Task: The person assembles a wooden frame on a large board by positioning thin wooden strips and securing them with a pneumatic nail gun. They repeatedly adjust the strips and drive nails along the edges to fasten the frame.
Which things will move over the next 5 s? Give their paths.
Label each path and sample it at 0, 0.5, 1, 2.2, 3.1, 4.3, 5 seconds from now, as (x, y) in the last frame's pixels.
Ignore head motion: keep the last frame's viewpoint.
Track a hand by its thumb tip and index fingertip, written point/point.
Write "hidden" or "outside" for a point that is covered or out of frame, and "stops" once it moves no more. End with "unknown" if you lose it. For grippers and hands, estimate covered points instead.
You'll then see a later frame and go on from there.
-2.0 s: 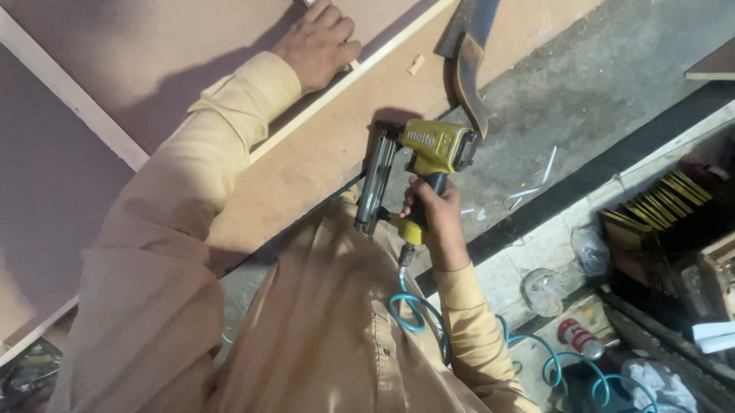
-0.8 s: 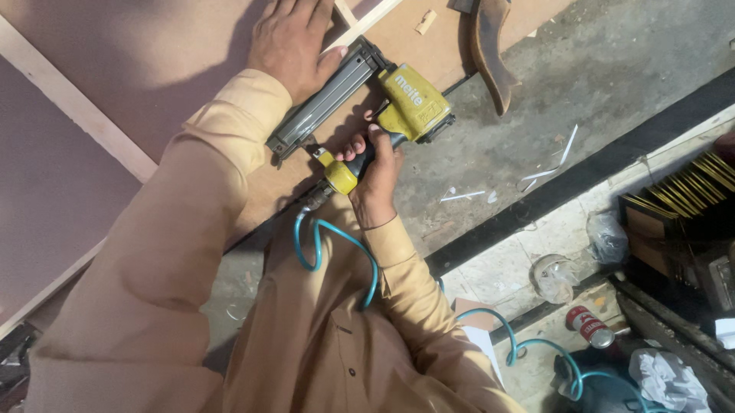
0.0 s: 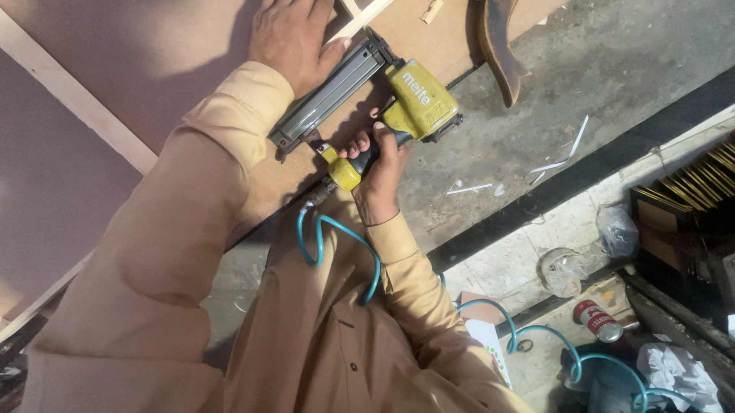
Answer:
yellow pneumatic nail gun with hose: (390, 110) (389, 107) (389, 108) (399, 114) (677, 199) outside outside
large board with wooden strip frame: (115, 98) (113, 98) (112, 99) (113, 98) outside outside outside
hand saw with wooden handle: (496, 25) (496, 25) (496, 25) (496, 25) outside outside outside
left hand: (340, 42)/(329, 3) (339, 42)/(327, 2) (337, 42)/(326, 0) (337, 45)/outside (508, 56)/(474, 37) outside (203, 96)/(190, 172)
right hand: (379, 125)/(374, 112) (378, 125)/(372, 111) (376, 126)/(370, 110) (385, 133)/(379, 116) (634, 210)/(631, 209) outside outside

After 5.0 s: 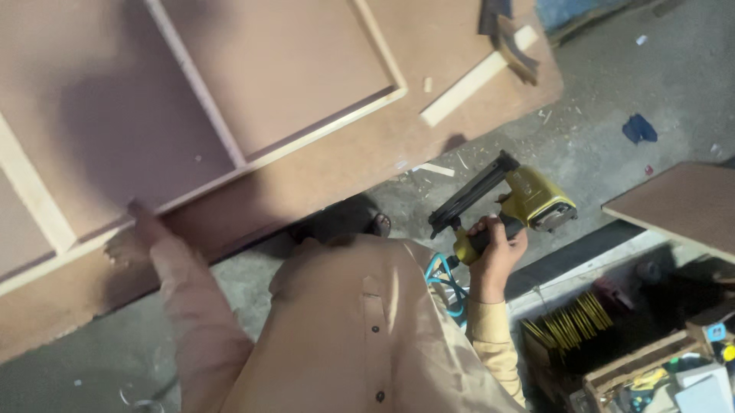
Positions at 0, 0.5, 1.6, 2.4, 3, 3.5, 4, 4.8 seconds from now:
yellow pneumatic nail gun with hose: (514, 206) (488, 209) (449, 268) (480, 326) (441, 294) (447, 302) (425, 292) (340, 280)
large board with wooden strip frame: (149, 103) (152, 124) hidden (168, 133) (128, 195) (128, 217) (148, 222) (203, 233)
left hand: (131, 196)/(97, 251) (116, 238)/(65, 261) unknown
right hand: (494, 218)/(498, 212) (470, 222)/(474, 218) (438, 276)/(439, 280) (472, 333)/(471, 332) (439, 306)/(440, 306) (444, 316)/(443, 315) (423, 307)/(422, 303) (348, 295)/(338, 289)

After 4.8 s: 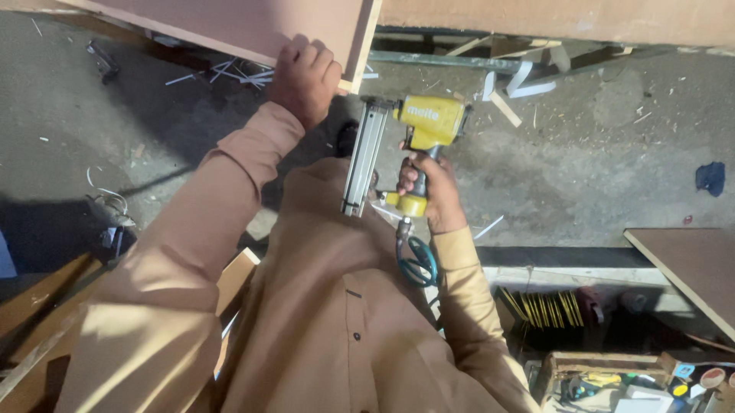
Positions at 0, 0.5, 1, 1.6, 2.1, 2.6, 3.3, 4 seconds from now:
yellow pneumatic nail gun with hose: (413, 138) (411, 135) (418, 134) (416, 138) (416, 138) (435, 160) (447, 198) (397, 83)
large board with wooden strip frame: (253, 23) (261, 36) (263, 42) (261, 41) (260, 40) (246, 34) (110, 17) outside
left hand: (345, 87)/(331, 76) (340, 91)/(329, 80) (341, 91)/(328, 82) (340, 93)/(329, 84) (340, 93)/(331, 82) (343, 94)/(333, 81) (223, 117)/(198, 77) (319, 26)/outside
right hand: (415, 158)/(403, 148) (412, 155)/(401, 145) (418, 156)/(409, 146) (416, 159)/(406, 149) (416, 162)/(404, 149) (429, 179)/(419, 167) (442, 210)/(437, 201) (395, 110)/(387, 101)

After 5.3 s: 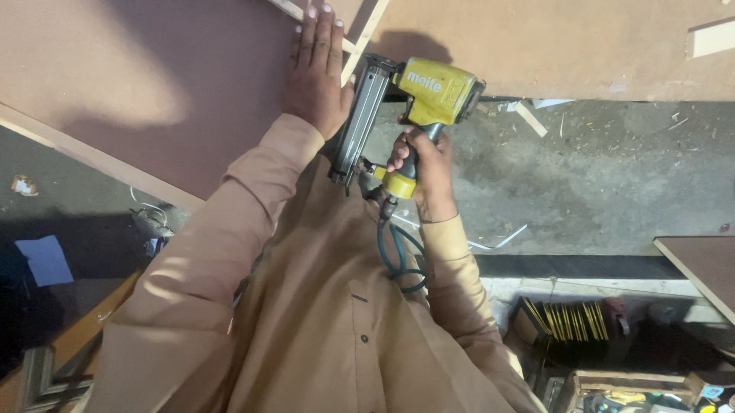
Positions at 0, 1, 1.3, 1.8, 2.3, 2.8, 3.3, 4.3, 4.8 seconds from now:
yellow pneumatic nail gun with hose: (416, 109) (410, 113) (411, 113) (452, 165) (464, 202) (456, 198) (463, 172) (466, 149) (453, 120)
large board with wooden strip frame: (161, 75) (162, 81) (162, 82) (145, 42) (151, 34) (154, 51) (157, 45) (149, 41) (166, 65)
left hand: (352, 78)/(337, 19) (350, 80)/(335, 25) (348, 81)/(333, 23) (371, 45)/outside (310, 110)/(301, 80) (416, 68)/outside (402, 53)/outside (403, 52)/(403, 20) (407, 52)/outside
right hand: (409, 130)/(401, 119) (405, 131)/(395, 120) (404, 132)/(395, 121) (447, 180)/(439, 171) (459, 214)/(455, 208) (451, 212)/(446, 198) (455, 185)/(449, 172) (459, 163)/(451, 145) (446, 138)/(438, 122)

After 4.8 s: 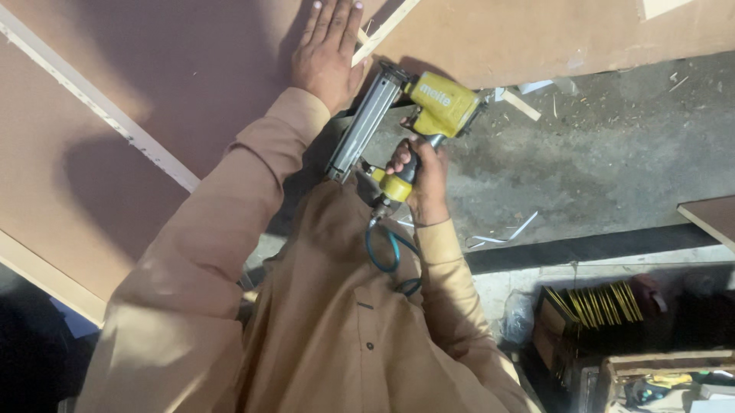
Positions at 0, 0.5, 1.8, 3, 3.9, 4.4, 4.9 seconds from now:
yellow pneumatic nail gun with hose: (418, 120) (409, 113) (409, 116) (475, 118) (568, 107) (582, 112) (600, 142)
large board with wooden strip frame: (132, 115) (127, 111) (132, 118) (139, 26) outside outside outside
left hand: (363, 63)/(357, 3) (364, 61)/(357, 5) (361, 61)/(356, 5) (369, 63)/(368, 2) (285, 82)/(260, 87) unknown
right hand: (414, 139)/(405, 124) (403, 130)/(396, 119) (401, 134)/(395, 120) (468, 132)/(465, 132) (560, 123)/(560, 119) (570, 132)/(570, 127) (585, 156)/(585, 152)

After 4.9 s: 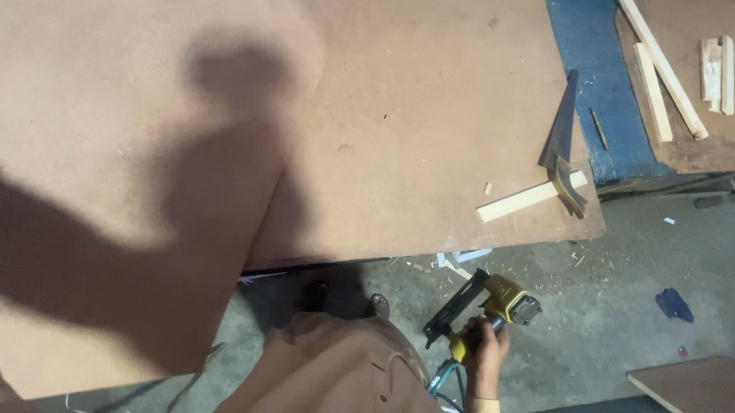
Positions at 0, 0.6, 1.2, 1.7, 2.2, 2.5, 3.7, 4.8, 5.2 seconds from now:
yellow pneumatic nail gun with hose: (490, 307) (465, 313) (465, 278) (484, 290) (459, 300) (430, 296) (436, 288) (376, 295) (378, 287)
large board with wooden strip frame: (123, 180) (128, 178) (142, 196) (286, 218) (289, 246) (292, 255) (296, 270) (288, 224) (283, 208)
right hand: (482, 318)/(483, 316) (459, 327)/(459, 324) (464, 292)/(463, 289) (485, 306)/(483, 303) (462, 319)/(463, 312) (433, 313)/(433, 311) (435, 303)/(439, 301) (378, 310)/(386, 310) (379, 306)/(386, 302)

